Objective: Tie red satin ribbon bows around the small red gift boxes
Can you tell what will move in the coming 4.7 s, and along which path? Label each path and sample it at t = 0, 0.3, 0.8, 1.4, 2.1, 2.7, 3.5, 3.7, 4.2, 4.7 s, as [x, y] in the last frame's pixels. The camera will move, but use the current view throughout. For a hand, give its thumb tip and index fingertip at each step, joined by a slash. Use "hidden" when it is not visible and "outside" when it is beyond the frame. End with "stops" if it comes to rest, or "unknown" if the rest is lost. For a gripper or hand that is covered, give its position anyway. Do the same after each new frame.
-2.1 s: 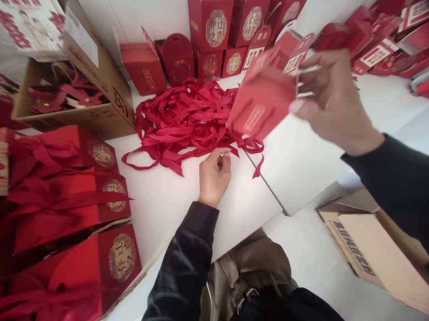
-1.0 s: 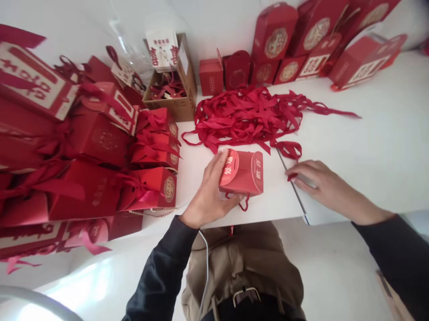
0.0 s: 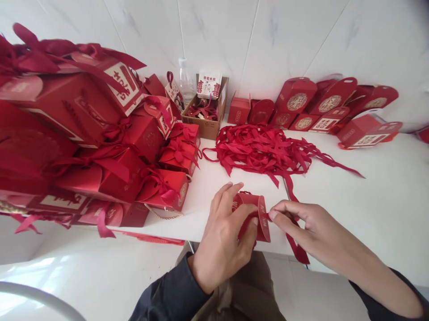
red satin ribbon: [290, 223] [287, 225] [287, 226] [277, 230] [265, 213] [261, 212] [259, 211] [258, 211] [257, 210] [256, 208]
left hand: [250, 221]/[260, 212] [253, 216]/[260, 214] [251, 215]/[259, 216] [246, 222]/[241, 199] [236, 222]/[231, 202] [229, 208]/[236, 208] [234, 216]/[235, 202] [235, 216]/[234, 202] [233, 215]/[234, 201] [230, 207]/[236, 211]
right hand: [267, 211]/[272, 228] [263, 209]/[270, 226] [262, 210]/[269, 226] [256, 203]/[254, 208] [244, 207]/[243, 217] [247, 207]/[246, 219] [243, 205]/[241, 214] [243, 206]/[242, 216] [241, 205]/[241, 217] [239, 204]/[239, 214]

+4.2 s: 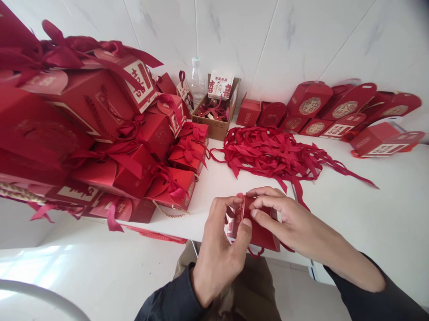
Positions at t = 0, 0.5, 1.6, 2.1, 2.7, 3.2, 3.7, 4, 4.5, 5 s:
small red gift box: [255, 223] [255, 224] [275, 219] [275, 219] [275, 219] [275, 219] [270, 222] [273, 221] [275, 226] [269, 221]
red satin ribbon: [265, 214] [265, 212] [255, 214] [277, 216] [281, 198] [270, 197] [278, 216] [284, 219] [275, 201] [263, 205]
left hand: [242, 218]/[243, 204] [240, 209]/[245, 214] [226, 217]/[228, 230] [252, 209]/[256, 208] [283, 215]/[283, 218] [288, 214]/[277, 220] [246, 187]/[252, 196] [260, 189]/[267, 202] [284, 196]/[271, 228] [261, 204]/[282, 200]
right hand: [251, 208]/[250, 220] [249, 207]/[247, 217] [286, 220]/[274, 224] [303, 209]/[296, 212] [293, 195]/[287, 203] [276, 193]/[266, 174] [306, 207]/[301, 211] [320, 218]/[312, 212] [287, 203]/[274, 179] [282, 199]/[263, 196]

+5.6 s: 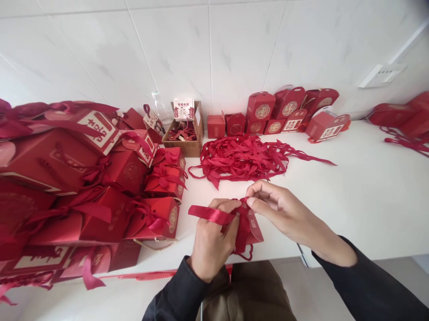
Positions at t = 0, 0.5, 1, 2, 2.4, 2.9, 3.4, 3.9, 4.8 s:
left hand: [232, 212]/[242, 205] [222, 222]/[225, 221] [211, 222]/[214, 226] [213, 208]/[208, 205] [209, 212]/[213, 207] [235, 208]/[230, 203] [246, 207]/[240, 201] [238, 199]/[242, 218] [243, 207]/[247, 221]
right hand: [247, 198]/[249, 205] [258, 211]/[265, 213] [267, 209]/[271, 217] [266, 214]/[259, 205] [268, 214]/[269, 221] [259, 216]/[250, 216] [247, 212]/[236, 208] [252, 207]/[244, 205] [251, 208]/[244, 205]

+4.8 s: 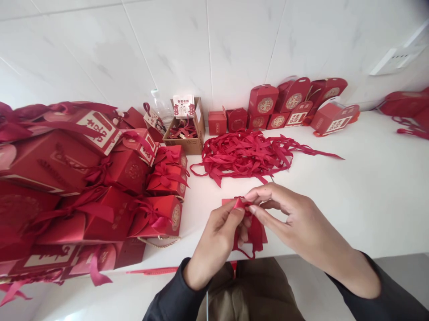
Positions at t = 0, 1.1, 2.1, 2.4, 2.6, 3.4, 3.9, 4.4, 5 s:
red satin ribbon: [247, 214] [246, 215] [245, 211] [244, 216] [246, 214] [243, 206] [242, 213] [245, 219] [248, 217]
left hand: [245, 204]/[249, 219] [230, 205]/[240, 209] [246, 198]/[247, 210] [250, 201]/[250, 213] [248, 207]/[253, 214] [242, 195]/[248, 206] [248, 211]/[243, 196] [233, 214]/[245, 209] [243, 229]/[244, 221]
right hand: [254, 206]/[246, 203] [275, 202]/[265, 197] [257, 216]/[250, 220] [246, 206]/[242, 209] [247, 202]/[246, 205] [255, 205]/[252, 206] [254, 212]/[247, 198] [250, 203]/[240, 202] [250, 204]/[249, 210]

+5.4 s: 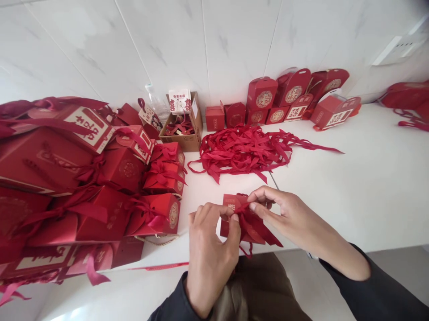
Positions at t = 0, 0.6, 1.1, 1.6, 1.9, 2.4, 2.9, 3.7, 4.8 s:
left hand: [228, 217]/[232, 220] [222, 226]/[224, 216] [223, 240]/[225, 220] [221, 241]/[215, 220] [221, 242]/[226, 240] [234, 248]/[235, 250] [214, 259]/[220, 272] [237, 230]/[243, 229] [235, 229]/[243, 234]
right hand: [252, 202]/[250, 207] [259, 199]/[259, 204] [260, 197]/[258, 198] [263, 199]/[259, 196] [259, 203]/[259, 207] [262, 200]/[262, 205] [272, 197]/[273, 202] [250, 190]/[250, 199] [245, 197]/[248, 198]

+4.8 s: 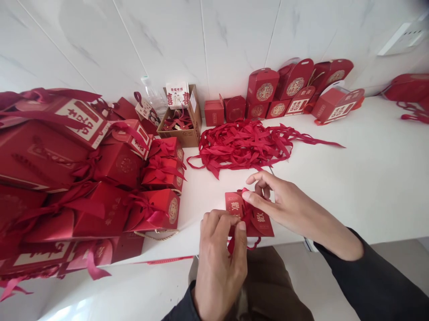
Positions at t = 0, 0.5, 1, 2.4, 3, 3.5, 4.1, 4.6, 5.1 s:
red satin ribbon: [247, 213] [246, 213] [249, 212] [249, 213] [251, 210] [250, 214] [250, 216] [244, 203] [244, 202]
left hand: [235, 224]/[243, 229] [232, 207]/[238, 209] [240, 195]/[246, 203] [243, 197]/[247, 203] [243, 208]/[241, 206] [244, 236]/[248, 235] [237, 250]/[243, 248] [237, 214]/[239, 205] [240, 214]/[245, 216]
right hand: [245, 192]/[248, 192] [246, 189]/[248, 202] [247, 187]/[251, 203] [246, 188]/[265, 208] [247, 187]/[262, 209] [247, 184]/[265, 200] [251, 181]/[273, 195] [259, 195]/[258, 188] [258, 185]/[259, 189]

